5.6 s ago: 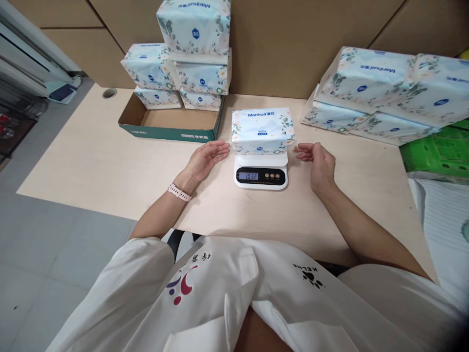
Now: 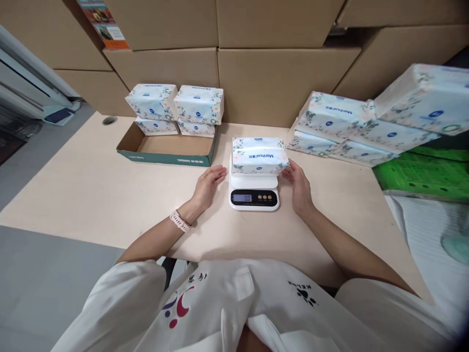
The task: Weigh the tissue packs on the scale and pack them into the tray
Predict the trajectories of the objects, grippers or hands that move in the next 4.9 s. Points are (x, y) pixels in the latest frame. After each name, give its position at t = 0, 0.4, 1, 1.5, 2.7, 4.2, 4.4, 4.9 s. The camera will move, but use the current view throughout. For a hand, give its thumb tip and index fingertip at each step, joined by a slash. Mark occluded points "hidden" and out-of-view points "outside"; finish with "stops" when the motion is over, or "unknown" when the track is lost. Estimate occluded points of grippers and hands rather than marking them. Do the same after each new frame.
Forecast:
left hand: (220, 172)/(221, 169) (220, 173)/(221, 169) (222, 174)/(222, 170) (221, 174)/(223, 170) (221, 174)/(223, 170) (221, 174)/(223, 171) (220, 173)/(222, 170) (253, 162)/(247, 139)
right hand: (297, 167)/(286, 159) (297, 168)/(283, 163) (300, 168)/(283, 162) (299, 168)/(280, 166) (298, 168)/(279, 168) (314, 164)/(300, 174) (308, 164)/(294, 175) (275, 162)/(280, 143)

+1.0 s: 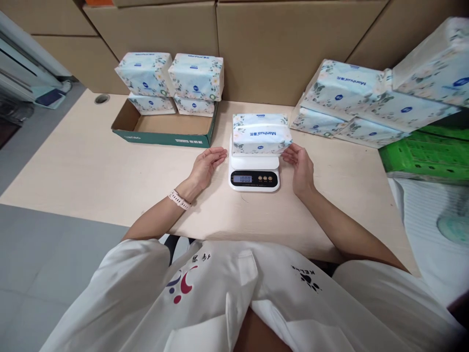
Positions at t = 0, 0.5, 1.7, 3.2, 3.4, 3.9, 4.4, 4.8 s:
floral Manhua tissue pack: (261, 135) (261, 135) (261, 135) (261, 135) (261, 135) (264, 124) (366, 48) (389, 44)
left hand: (221, 154)/(222, 150) (221, 154)/(222, 150) (220, 155)/(222, 150) (220, 155)/(222, 151) (219, 154)/(222, 150) (254, 139)/(248, 114) (334, 73)/(339, 34) (346, 68)/(347, 55)
right hand: (303, 147)/(285, 142) (301, 147)/(282, 146) (301, 147)/(280, 148) (318, 142)/(302, 155) (311, 143)/(295, 156) (277, 139)/(283, 120) (360, 72)/(410, 33) (359, 80)/(372, 61)

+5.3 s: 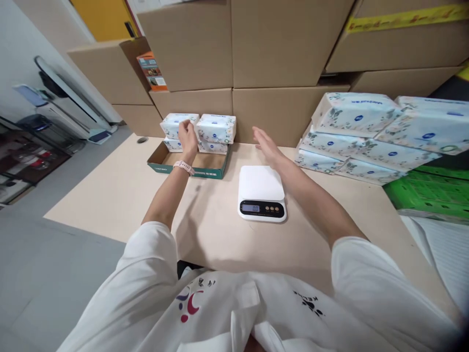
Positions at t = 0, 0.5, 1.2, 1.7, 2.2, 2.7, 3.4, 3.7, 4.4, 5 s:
floral Manhua tissue pack: (216, 128) (217, 130) (264, 178) (267, 177) (267, 177) (267, 177) (267, 177) (267, 177) (266, 177) (330, 181)
left hand: (190, 121)/(189, 116) (207, 124)/(206, 123) (238, 186)/(237, 177) (226, 183)/(228, 181) (227, 184)/(229, 181) (227, 184)/(228, 182) (227, 184)/(228, 182) (227, 185)/(228, 182) (230, 185)/(231, 182) (306, 211)/(300, 173)

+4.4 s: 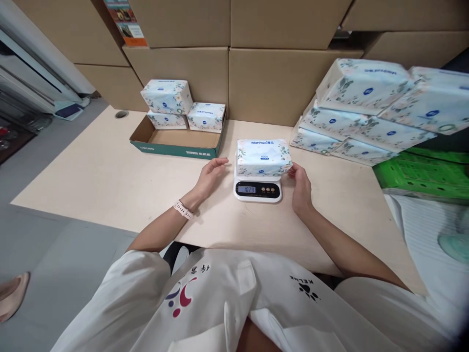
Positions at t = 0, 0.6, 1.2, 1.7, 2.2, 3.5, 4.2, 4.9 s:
floral Manhua tissue pack: (263, 157) (328, 160) (365, 173) stops
floral Manhua tissue pack: (167, 97) (167, 97) (167, 97) (167, 97) (176, 93) (263, 150) stops
left hand: (226, 166)/(227, 163) (305, 190)/(300, 152) (272, 124)/(277, 108) unknown
right hand: (301, 167)/(287, 162) (348, 178)/(341, 169) (424, 195)/(429, 194) (241, 101)/(226, 106) unknown

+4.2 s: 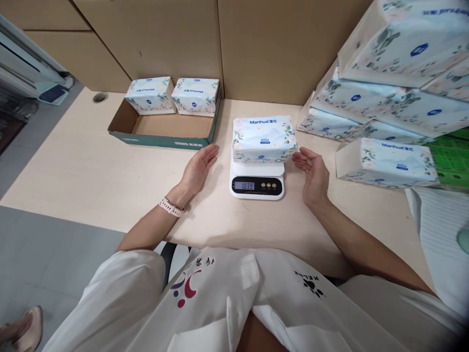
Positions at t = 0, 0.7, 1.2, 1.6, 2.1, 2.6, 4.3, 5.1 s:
left hand: (204, 148)/(217, 143) (204, 148)/(217, 145) (205, 148)/(217, 147) (206, 148)/(217, 146) (206, 146)/(217, 145) (212, 148)/(225, 143) (168, 86)/(173, 95) (166, 87)/(169, 103)

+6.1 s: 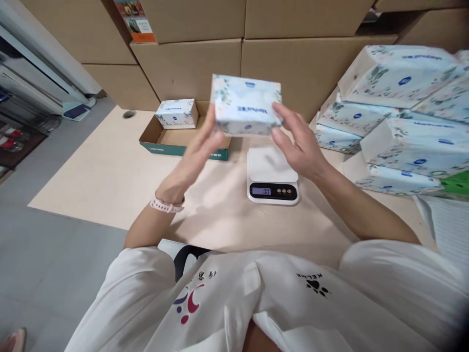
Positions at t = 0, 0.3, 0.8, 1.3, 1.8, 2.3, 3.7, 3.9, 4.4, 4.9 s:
floral Manhua tissue pack: (247, 106) (281, 149) stops
right hand: (269, 127)/(263, 108) (300, 165)/(295, 146) (328, 163)/(315, 155) (326, 162)/(310, 157) (324, 162)/(307, 159) (323, 162)/(305, 161) (320, 162)/(302, 163) (320, 163)/(302, 163) (320, 163)/(302, 163) (316, 167)/(310, 151)

